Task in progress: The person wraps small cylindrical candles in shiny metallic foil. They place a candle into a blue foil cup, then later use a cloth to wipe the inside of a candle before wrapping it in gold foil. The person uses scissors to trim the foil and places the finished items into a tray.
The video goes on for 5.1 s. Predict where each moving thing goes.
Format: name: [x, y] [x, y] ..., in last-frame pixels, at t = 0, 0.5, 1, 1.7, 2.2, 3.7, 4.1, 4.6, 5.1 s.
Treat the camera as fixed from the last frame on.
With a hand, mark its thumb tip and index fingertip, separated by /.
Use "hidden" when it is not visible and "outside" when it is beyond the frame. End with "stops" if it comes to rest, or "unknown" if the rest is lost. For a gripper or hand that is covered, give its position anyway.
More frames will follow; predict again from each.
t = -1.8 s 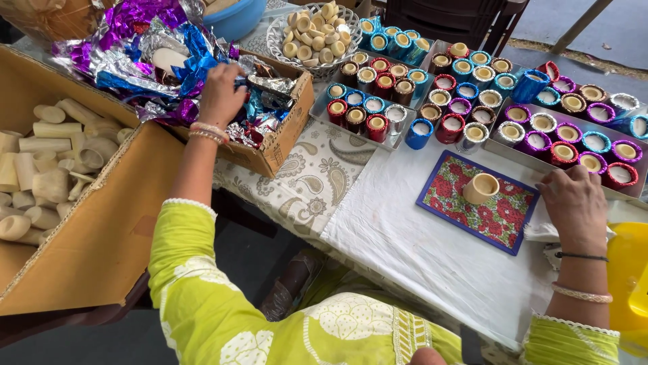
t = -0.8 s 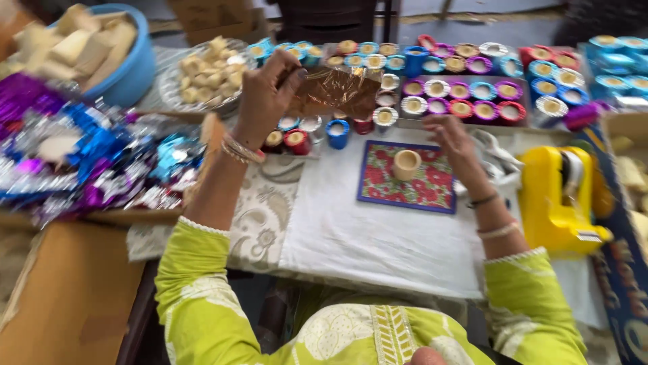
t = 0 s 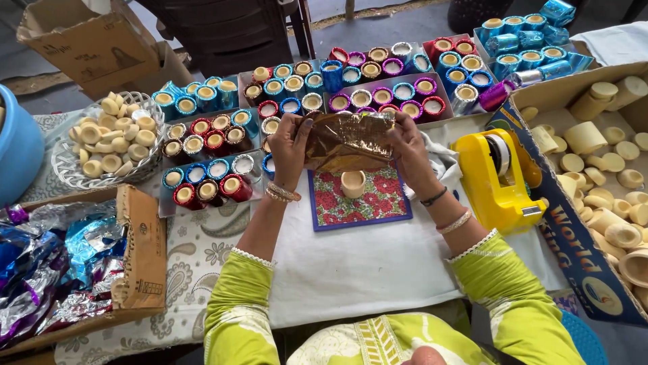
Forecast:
copper-gold foil sheet: [348, 140] [357, 143] [354, 131] [354, 131] [346, 145] [369, 170] [362, 181] [355, 165] [353, 164]
left hand: [310, 121]/[305, 125] [326, 137]/[312, 111] [333, 141]/[311, 101] [335, 151]/[325, 125] [319, 127]/[317, 122] [343, 142]/[340, 131] [343, 139]/[342, 135] [328, 131]/[326, 131] [324, 128]/[322, 133]
right hand: [391, 131]/[389, 114] [413, 116]/[398, 116] [387, 128]/[397, 111] [387, 133]/[397, 116] [386, 130]/[385, 127] [377, 136]/[379, 132] [366, 150]/[366, 142] [378, 139]/[378, 139] [374, 148]/[377, 143]

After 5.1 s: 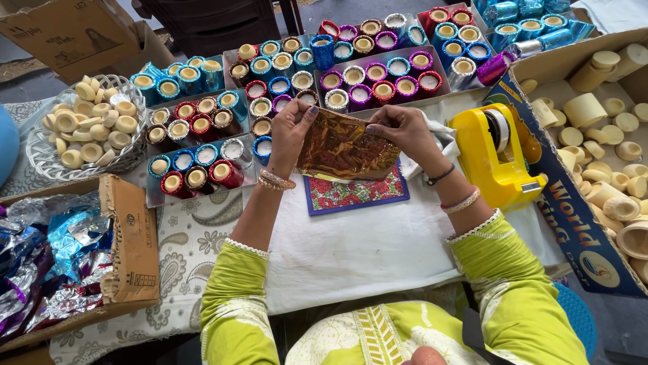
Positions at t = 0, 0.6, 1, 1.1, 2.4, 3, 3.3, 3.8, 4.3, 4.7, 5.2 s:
copper-gold foil sheet: [347, 147] [347, 150] [348, 152] [348, 153] [351, 167] [350, 162] [350, 165] [353, 162] [348, 167] [344, 170] [339, 168]
white wiping cloth: [441, 139] [441, 139] [441, 139] [441, 139] [441, 139] [441, 139] [441, 139] [441, 139] [439, 115] [435, 119] [443, 114]
left hand: [315, 110]/[314, 116] [322, 116]/[317, 118] [322, 121]/[321, 117] [322, 120]/[320, 117] [347, 138]/[337, 134] [323, 145]/[309, 137] [340, 127]/[324, 124] [349, 130]/[334, 133] [345, 133]/[332, 133] stops
right hand: [368, 130]/[372, 125] [368, 132]/[373, 128] [368, 135]/[372, 130] [368, 136]/[372, 130] [365, 134]/[364, 134] [368, 132]/[368, 131] [365, 136]/[364, 135] [393, 131]/[396, 118] [451, 96]/[445, 92] [446, 121]/[453, 107] [433, 171]/[441, 166]

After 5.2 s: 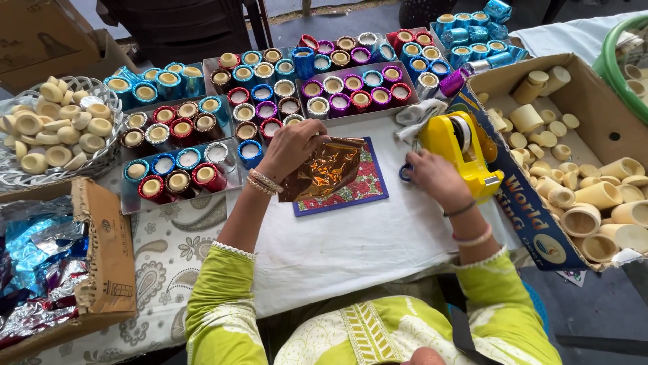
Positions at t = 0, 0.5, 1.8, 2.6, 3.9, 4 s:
copper-gold foil sheet: [324, 168] [323, 175] [317, 192] [328, 199] [341, 195] [341, 195]
blue-handled scissors: [407, 169] [421, 186] [399, 213] [400, 210] [393, 208] [394, 208]
left hand: [329, 138]/[321, 133] [323, 144]/[321, 138] [326, 167]/[329, 159] [336, 179]/[340, 171] [343, 181]/[347, 174] [343, 181]/[347, 174]
right hand: [408, 172]/[414, 167] [420, 205]/[424, 193] [413, 238]/[392, 211] [418, 237]/[398, 213] [414, 234]/[394, 213] [413, 234]/[394, 214]

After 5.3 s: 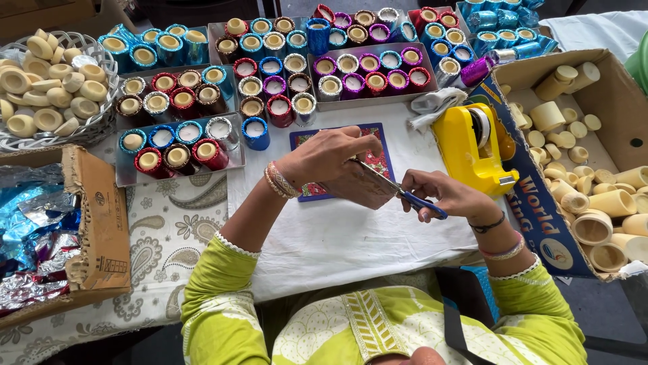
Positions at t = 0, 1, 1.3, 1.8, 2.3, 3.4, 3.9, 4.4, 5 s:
copper-gold foil sheet: [359, 186] [353, 199] [361, 198] [362, 189] [378, 188] [360, 170] [360, 169] [366, 177] [384, 185]
left hand: [359, 162]/[376, 150] [370, 177]/[386, 159] [370, 178]/[388, 161] [355, 177]/[377, 142] [358, 170]/[376, 136] [350, 161]/[366, 113] [357, 161]/[371, 115] [362, 167]/[381, 120] [366, 168]/[384, 116]
right hand: [420, 222]/[406, 198] [418, 215]/[404, 181] [418, 217]/[400, 180] [417, 212]/[409, 181] [417, 215]/[403, 183] [417, 209]/[404, 175] [419, 211]/[399, 176] [416, 206]/[401, 175] [418, 202]/[410, 173]

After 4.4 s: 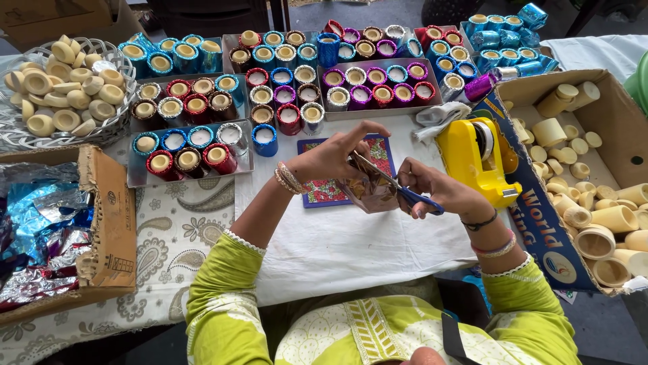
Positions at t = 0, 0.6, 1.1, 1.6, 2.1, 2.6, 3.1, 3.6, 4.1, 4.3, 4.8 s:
copper-gold foil sheet: [371, 187] [388, 195] [386, 197] [390, 196] [386, 190] [363, 150] [350, 126] [333, 127] [320, 140] [313, 129] [318, 127]
copper foil piece: hidden hidden hidden hidden hidden hidden hidden hidden [260, 132] [187, 181] [184, 226]
blue-handled scissors: [399, 188] [405, 184] [410, 185] [409, 182] [437, 181] [439, 186] [424, 195] stops
left hand: [367, 177]/[386, 132] [370, 178]/[390, 129] [373, 179]/[393, 127] [374, 181]/[395, 129] [368, 175]/[385, 125] [347, 142]/[350, 122] [332, 110]/[333, 97] [320, 111]/[323, 99] [215, 131]/[215, 126] [152, 173]/[152, 167] [155, 229]/[152, 218]
right hand: [418, 216]/[404, 186] [420, 212]/[413, 185] [427, 214]/[410, 183] [424, 208]/[412, 182] [436, 196]/[429, 173] [429, 202]/[439, 184] [372, 129]/[380, 88] [343, 149]/[335, 125] [340, 141]/[343, 137] stops

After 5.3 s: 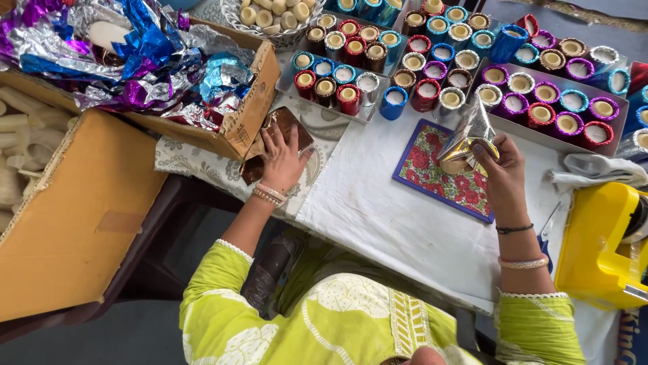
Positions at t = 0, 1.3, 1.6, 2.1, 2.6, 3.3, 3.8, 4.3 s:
copper-gold foil sheet: [469, 134] [475, 135] [474, 134] [480, 134] [484, 145] [503, 133] [507, 132] [492, 174]
copper foil piece: [279, 140] [253, 163] [249, 157] [246, 153] [244, 163] [260, 165] stops
left hand: [314, 150]/[291, 124] [266, 178]/[248, 165] [264, 175]/[245, 158] [268, 178]/[249, 165] [292, 171]/[281, 154] [492, 137]/[518, 83] [474, 137]/[519, 109] [476, 130]/[501, 107]
right hand: [477, 148]/[482, 147] [486, 146]/[493, 148] [485, 146]/[492, 146] [487, 146]/[495, 145] [494, 156]/[499, 144] [560, 154]/[544, 147] [563, 155]/[574, 151] [554, 155]/[549, 154]

